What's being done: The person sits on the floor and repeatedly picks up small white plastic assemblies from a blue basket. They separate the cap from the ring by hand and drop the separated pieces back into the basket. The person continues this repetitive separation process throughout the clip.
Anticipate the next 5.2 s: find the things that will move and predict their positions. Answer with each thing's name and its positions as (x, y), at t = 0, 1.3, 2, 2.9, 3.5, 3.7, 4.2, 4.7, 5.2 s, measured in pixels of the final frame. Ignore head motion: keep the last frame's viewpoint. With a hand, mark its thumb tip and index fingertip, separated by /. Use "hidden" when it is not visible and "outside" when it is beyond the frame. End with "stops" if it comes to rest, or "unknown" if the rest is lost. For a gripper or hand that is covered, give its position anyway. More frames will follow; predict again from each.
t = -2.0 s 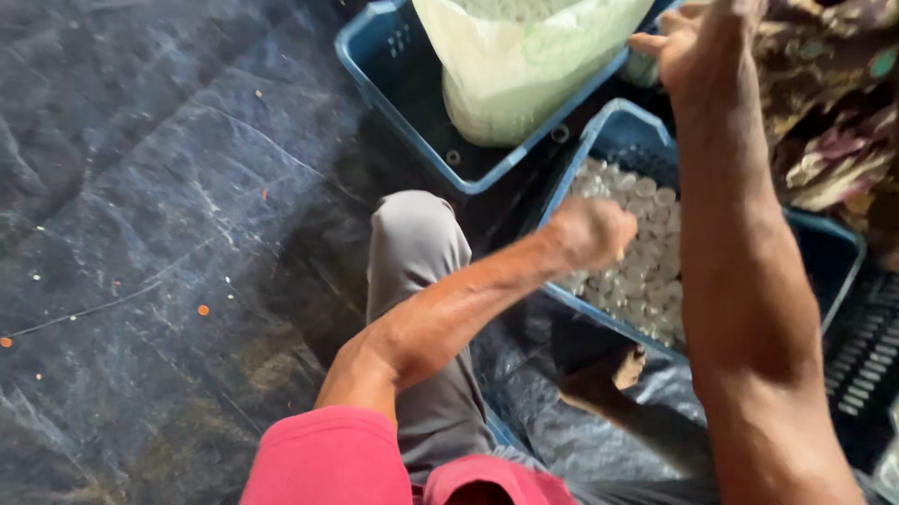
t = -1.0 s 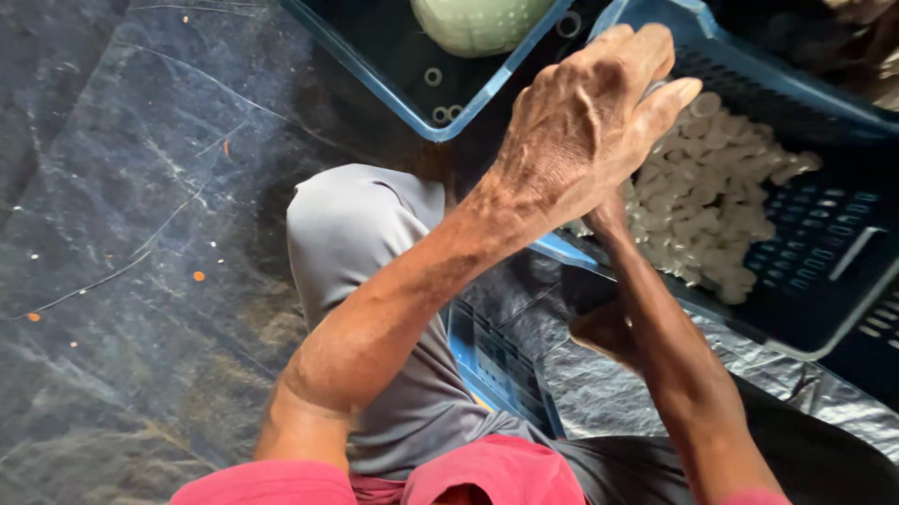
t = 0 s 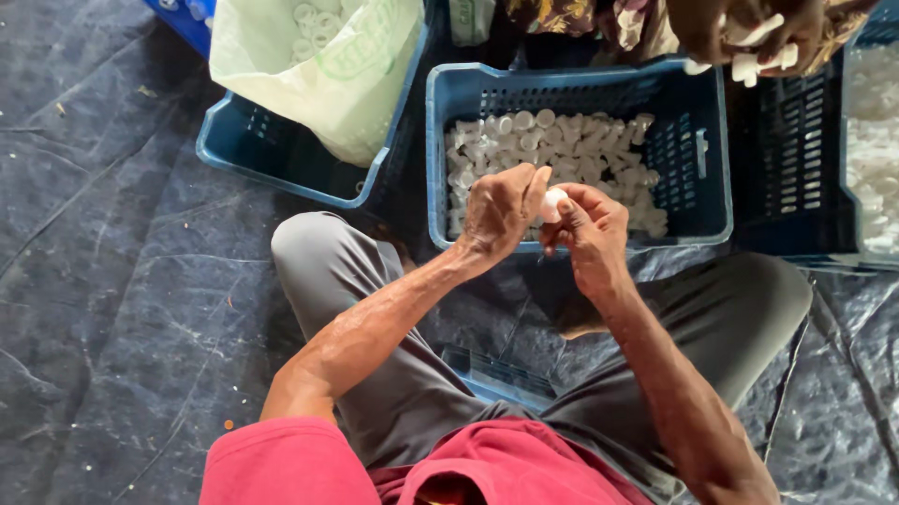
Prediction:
white plastic cap assembly: (553, 205) (546, 212) (541, 209) (533, 229) hidden hidden hidden hidden hidden
bunch of white plastic rings: hidden hidden hidden hidden hidden (645, 247) (626, 249) (605, 252) (580, 255)
left hand: (545, 178)/(536, 187) (537, 180)/(520, 200) (526, 176)/(515, 199) (527, 205)/(516, 224) (502, 173)/(499, 165) (488, 137)/(486, 139) (414, 85)/(433, 95) (463, 118)/(469, 129) (551, 176)/(543, 179)
right hand: (563, 198)/(551, 193) (585, 189)/(542, 202) (540, 218)/(539, 197) (534, 236)/(533, 231) (708, 214)/(710, 211) (641, 211)/(638, 199) (518, 240)/(516, 213) (543, 210)/(541, 194) (556, 209)/(558, 182)

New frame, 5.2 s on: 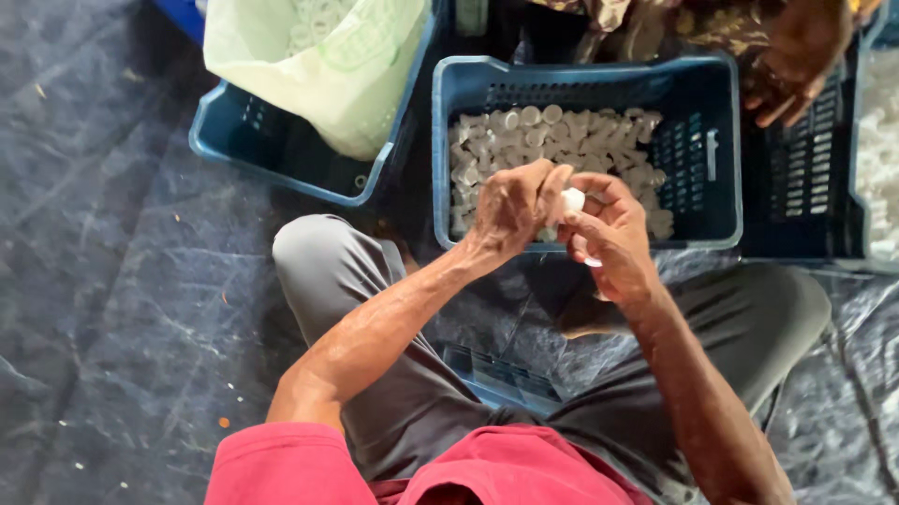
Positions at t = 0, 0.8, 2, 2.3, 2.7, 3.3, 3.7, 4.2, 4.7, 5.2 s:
white plastic cap assembly: (570, 202) (546, 227) (550, 248) hidden hidden hidden hidden hidden hidden hidden
white plastic cap assembly: hidden hidden hidden hidden hidden hidden hidden (536, 219) (561, 184) (557, 224)
bunch of white plastic rings: (593, 261) (591, 243) (739, 255) (769, 257) (660, 259) hidden hidden hidden (564, 252) (582, 258)
left hand: (565, 179)/(555, 181) (541, 181)/(523, 206) (532, 205)/(521, 192) (517, 197)/(508, 179) (509, 162)/(506, 162) (438, 85)/(452, 93) (450, 88)/(462, 96) (471, 103)/(475, 112) (569, 199)/(566, 191) (551, 246)/(538, 232)
right hand: (570, 214)/(572, 185) (602, 199)/(560, 205) (565, 254)/(559, 241) (801, 220)/(785, 218) (660, 208)/(654, 209) (522, 242)/(518, 230) (526, 245)/(520, 235) (529, 230)/(526, 217) (560, 213)/(554, 213) (557, 224)/(546, 223)

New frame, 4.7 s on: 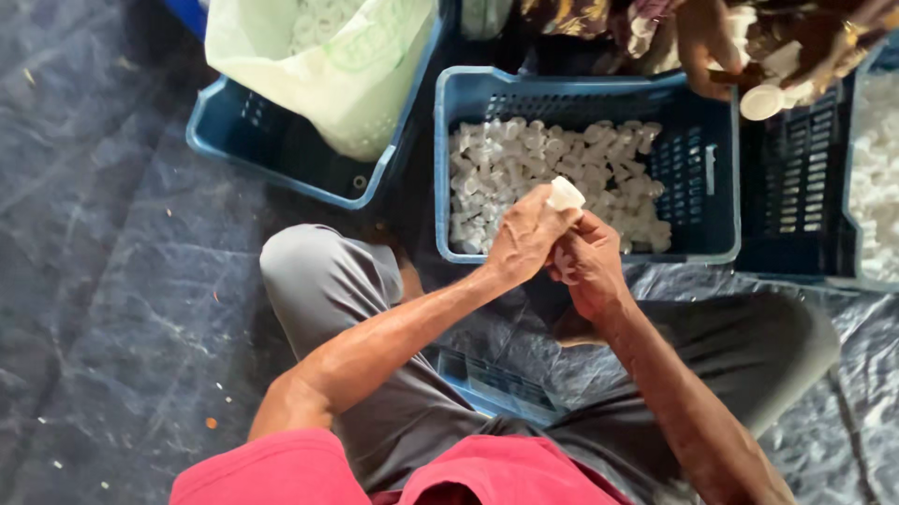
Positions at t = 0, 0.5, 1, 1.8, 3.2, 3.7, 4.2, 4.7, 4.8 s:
white plastic cap assembly: (565, 195) (559, 234) (556, 237) (554, 247) hidden hidden hidden hidden hidden
white plastic cap assembly: hidden hidden hidden hidden hidden hidden (541, 209) (559, 230) (558, 231)
bunch of white plastic rings: (565, 262) (583, 269) (603, 276) (576, 285) (640, 249) (616, 255) (590, 262) (563, 269) (565, 269)
left hand: (572, 210)/(569, 202) (552, 256)/(540, 242) (556, 254)/(546, 245) (550, 255)/(543, 250) (526, 190)/(519, 166) (469, 113)/(466, 104) (512, 154)/(506, 146) (558, 207)/(537, 219) (556, 204)/(537, 219)
right hand: (562, 223)/(555, 223) (559, 235)/(547, 232) (586, 238)/(582, 215) (567, 234)/(553, 238) (643, 218)/(645, 230) (528, 239)/(528, 211) (536, 220)/(537, 201) (568, 231)/(551, 227) (567, 231)/(548, 230)

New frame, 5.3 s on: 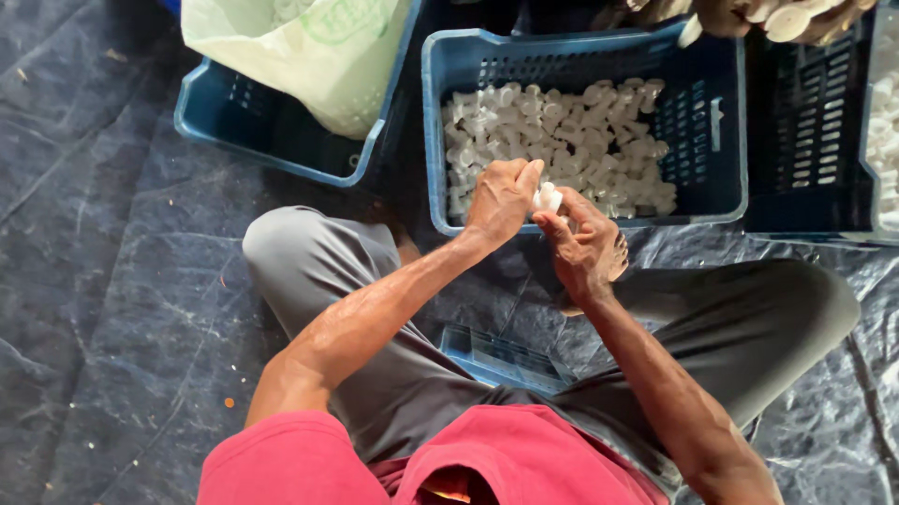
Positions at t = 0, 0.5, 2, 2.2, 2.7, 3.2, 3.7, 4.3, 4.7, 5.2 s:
white plastic cap assembly: (548, 198) (538, 211) (544, 205) (536, 208) (539, 212) (536, 202) (537, 205) (532, 206) (503, 196) (509, 137)
bunch of white plastic rings: hidden hidden (561, 233) (556, 234) (549, 242) (565, 229) (552, 237) (558, 233) (569, 209) outside
left hand: (539, 162)/(529, 183) (535, 176)/(528, 209) (543, 189)/(525, 189) (544, 189)/(523, 192) (547, 192)/(522, 197) (544, 199)/(522, 194) (541, 204)/(523, 199) (540, 200)/(518, 197) (509, 163)/(503, 180) (489, 121)/(510, 139)
right hand: (534, 213)/(549, 193) (524, 229)/(541, 204) (570, 187)/(550, 206) (555, 194)/(545, 198) (576, 194)/(536, 205) (562, 200)/(544, 198) (546, 190)/(530, 206) (550, 201)/(531, 200) (570, 200)/(555, 185) outside

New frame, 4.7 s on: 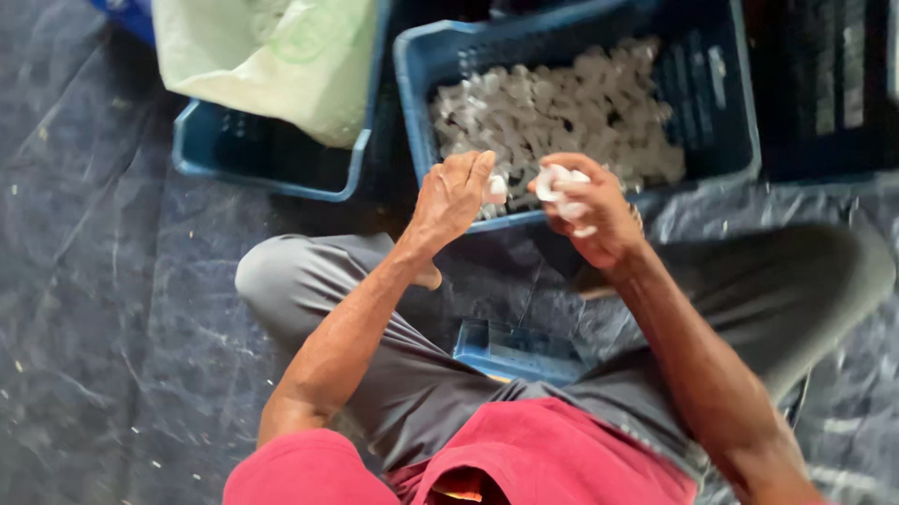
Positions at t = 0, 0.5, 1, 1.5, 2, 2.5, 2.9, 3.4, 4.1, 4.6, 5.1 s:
white plastic cap assembly: (494, 189) (496, 127) (501, 124) (673, 165) hidden hidden hidden hidden hidden hidden hidden
white plastic cap assembly: hidden hidden hidden hidden hidden hidden hidden (546, 156) (541, 177) stops
bunch of white plastic rings: (565, 194) outside hidden hidden hidden hidden hidden hidden hidden hidden hidden
left hand: (495, 156)/(493, 173) (473, 114)/(498, 128) (497, 122)/(488, 111) (526, 184)/(523, 169) (474, 118)/(481, 119) (384, 69)/(403, 64) (373, 77)/(400, 75) (516, 133)/(513, 135) (533, 152)/(525, 170) (527, 141)/(515, 160) (527, 145)/(514, 161)
right hand: (563, 185)/(547, 170) outside (499, 93)/(491, 96) (701, 184)/(683, 172) (672, 152)/(654, 158) (553, 188)/(540, 160) (548, 203)/(539, 185) (554, 160)/(549, 134) (547, 172)/(538, 174) (549, 169)/(539, 178) (546, 179)/(531, 166)

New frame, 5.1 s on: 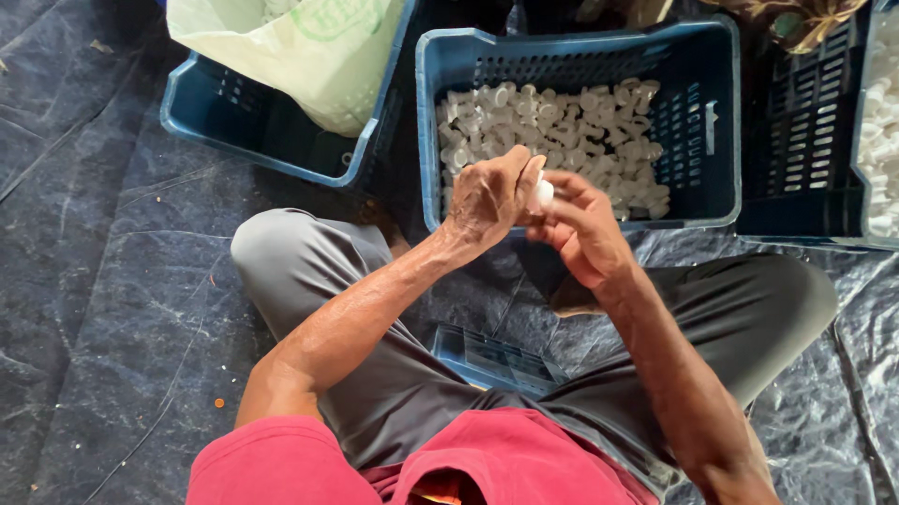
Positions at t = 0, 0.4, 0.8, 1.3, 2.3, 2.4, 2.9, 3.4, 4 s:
white plastic cap assembly: hidden hidden hidden hidden hidden hidden hidden (526, 179) (551, 215)
white plastic ring: hidden hidden hidden (547, 239) (610, 211) (614, 209) hidden hidden (564, 244)
left hand: (539, 159)/(522, 173) (542, 165)/(522, 178) (542, 164)/(521, 177) (538, 171)/(523, 178) (502, 120)/(502, 123) (490, 102)/(493, 108) (404, 65)/(432, 72) (482, 103)/(493, 116) (558, 190)/(543, 192)
right hand: (551, 195)/(536, 180) (568, 179)/(524, 202) (560, 176)/(520, 193) (544, 192)/(525, 198) (624, 187)/(623, 171) (596, 183)/(590, 172) (506, 225)/(488, 202) (533, 185)/(514, 176) (570, 192)/(548, 204)

